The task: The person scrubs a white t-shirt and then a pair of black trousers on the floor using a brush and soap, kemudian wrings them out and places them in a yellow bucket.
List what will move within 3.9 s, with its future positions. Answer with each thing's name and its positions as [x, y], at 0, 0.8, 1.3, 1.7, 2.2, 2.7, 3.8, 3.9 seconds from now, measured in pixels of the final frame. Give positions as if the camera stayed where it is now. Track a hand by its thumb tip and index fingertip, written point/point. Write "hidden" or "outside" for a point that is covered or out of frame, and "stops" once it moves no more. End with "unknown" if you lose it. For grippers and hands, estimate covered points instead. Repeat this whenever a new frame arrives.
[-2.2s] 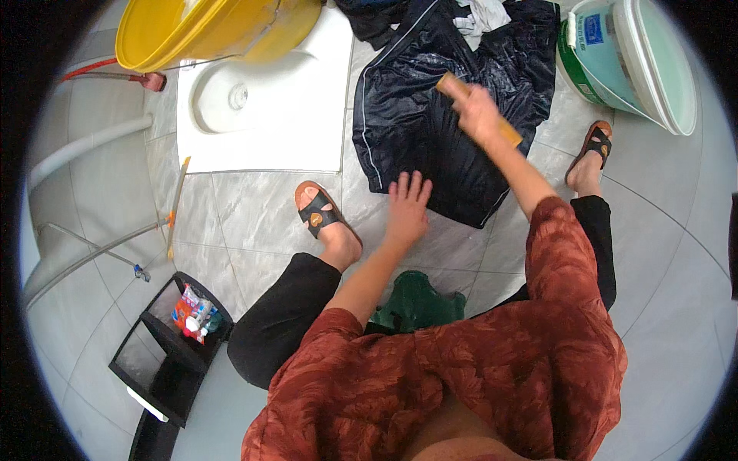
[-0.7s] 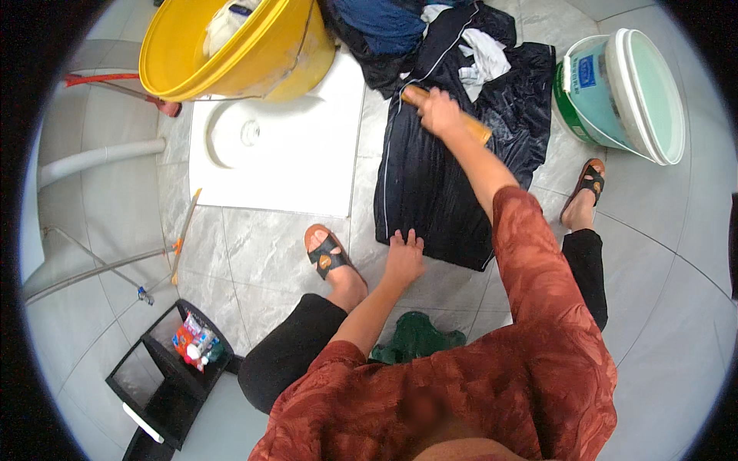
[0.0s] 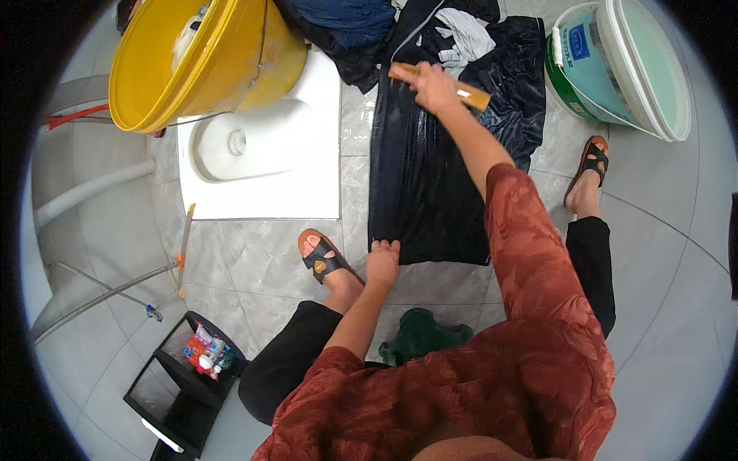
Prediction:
wooden scrubbing brush: [439, 86] [443, 207] [474, 148] [515, 114] [534, 128] [546, 160] [545, 196] [545, 196]
black trousers with white piping: [444, 156] [449, 142] [444, 147] [428, 150] [432, 147] [437, 144] [434, 148] [427, 146]
left hand: [391, 253]/[392, 251] [392, 251]/[392, 248] [429, 242]/[433, 228] [380, 233]/[382, 226] [375, 238]/[377, 228] [375, 235]/[376, 228] [362, 240]/[366, 217] [358, 240]/[362, 217]
right hand: [417, 90]/[409, 74] [429, 205]/[405, 200] [448, 151]/[437, 136] [481, 110]/[465, 88] [507, 119]/[501, 104] [515, 142]/[520, 122] [406, 246]/[402, 225] [406, 248]/[400, 226]

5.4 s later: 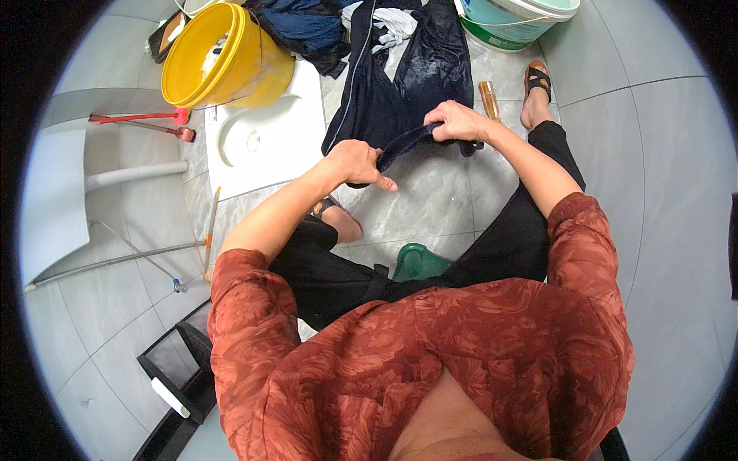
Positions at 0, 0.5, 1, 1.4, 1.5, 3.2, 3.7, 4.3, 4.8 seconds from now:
black trousers with white piping: [398, 104] [410, 80] [394, 81] [380, 97] [387, 102] [219, 101] [282, 34] [314, 24] [404, 94]
left hand: [391, 187]/[369, 158] [388, 95]/[394, 114] [383, 146]/[379, 132] [354, 196]/[352, 172] [366, 197]/[368, 178] unknown
right hand: [437, 136]/[432, 129] [403, 104]/[408, 110] [400, 117]/[389, 118] [384, 114]/[384, 113] [403, 118]/[405, 115] [465, 40]/outside outside outside [611, 144]/[608, 141]

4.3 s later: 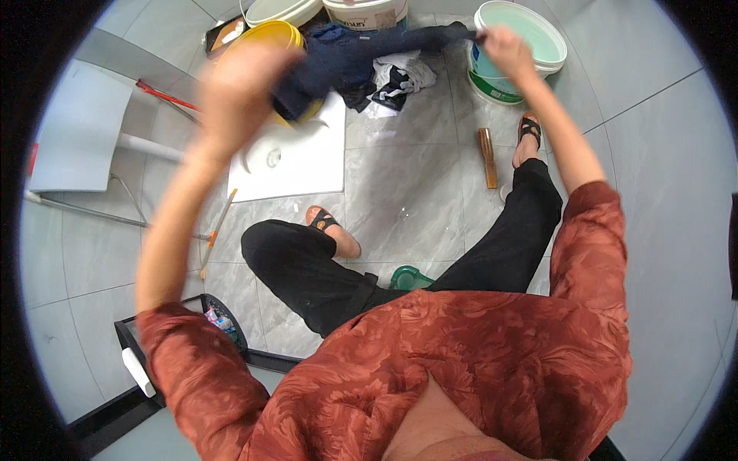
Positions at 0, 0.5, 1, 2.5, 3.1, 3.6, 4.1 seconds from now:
black trousers with white piping: [363, 52] [411, 132] [391, 149] [414, 139] [414, 148] [412, 147] [414, 139]
small piece of soap: hidden hidden hidden [507, 200] [469, 172] [432, 121] [390, 194]
left hand: [275, 76]/[292, 54] [401, 233]/[405, 231] [405, 223]/[408, 221] [373, 191]/[370, 171] [362, 207]/[368, 201] [362, 211]/[368, 208] [369, 185]/[365, 181]
right hand: [486, 41]/[483, 34] [585, 174]/[583, 172] [520, 284]/[515, 285] [502, 205]/[504, 206] [462, 176]/[466, 174] [430, 129]/[429, 125] [391, 195]/[393, 193]

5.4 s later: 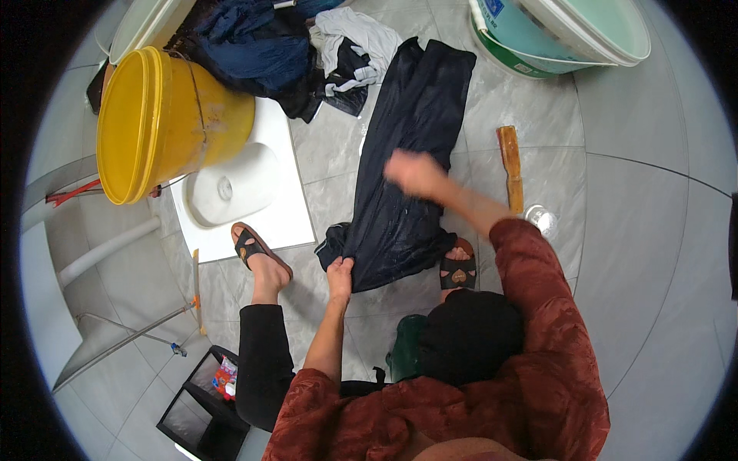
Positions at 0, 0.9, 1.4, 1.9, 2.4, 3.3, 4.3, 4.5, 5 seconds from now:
wooden scrubbing brush: [511, 168] [511, 168] [511, 168] [511, 168] [511, 168] [502, 164] [451, 183] [453, 169] [445, 140]
black trousers with white piping: [404, 184] [400, 175] [401, 170] [396, 183] [389, 162] [401, 165] [399, 174] [398, 170] [406, 165]
left hand: [350, 258]/[352, 258] [351, 252]/[345, 251] [352, 252]/[349, 251] [349, 246]/[348, 249] [348, 122]/[345, 114] [361, 270]/[344, 249] [358, 298]/[366, 265] [357, 301]/[365, 268] [375, 294]/[380, 269]
right hand: [405, 178]/[398, 174] [427, 87]/[438, 64] [438, 74]/[446, 50] [404, 180]/[393, 158] [425, 95]/[417, 76] [492, 157]/[499, 133] [437, 184]/[422, 174] [433, 172]/[423, 154] [428, 134]/[414, 115]

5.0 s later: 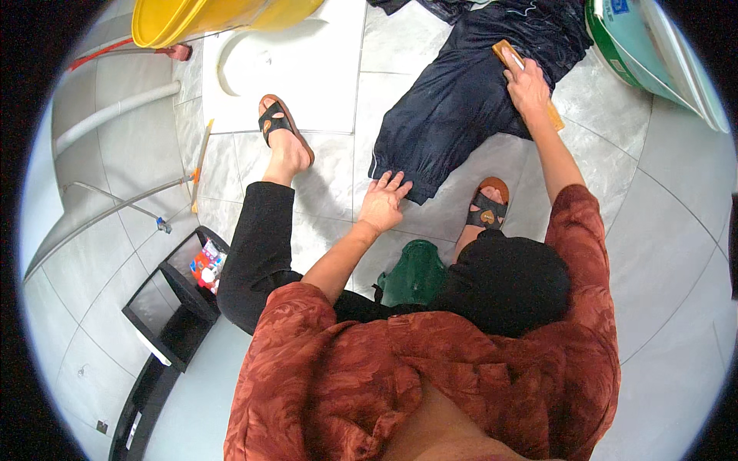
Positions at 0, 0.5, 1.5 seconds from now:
wooden scrubbing brush: [528, 85] [451, 113] [447, 140]
black trousers with white piping: [473, 92] [480, 94] [496, 94]
right hand: [507, 74]/[501, 51] [434, 119]/[416, 107] [426, 142]/[409, 133]

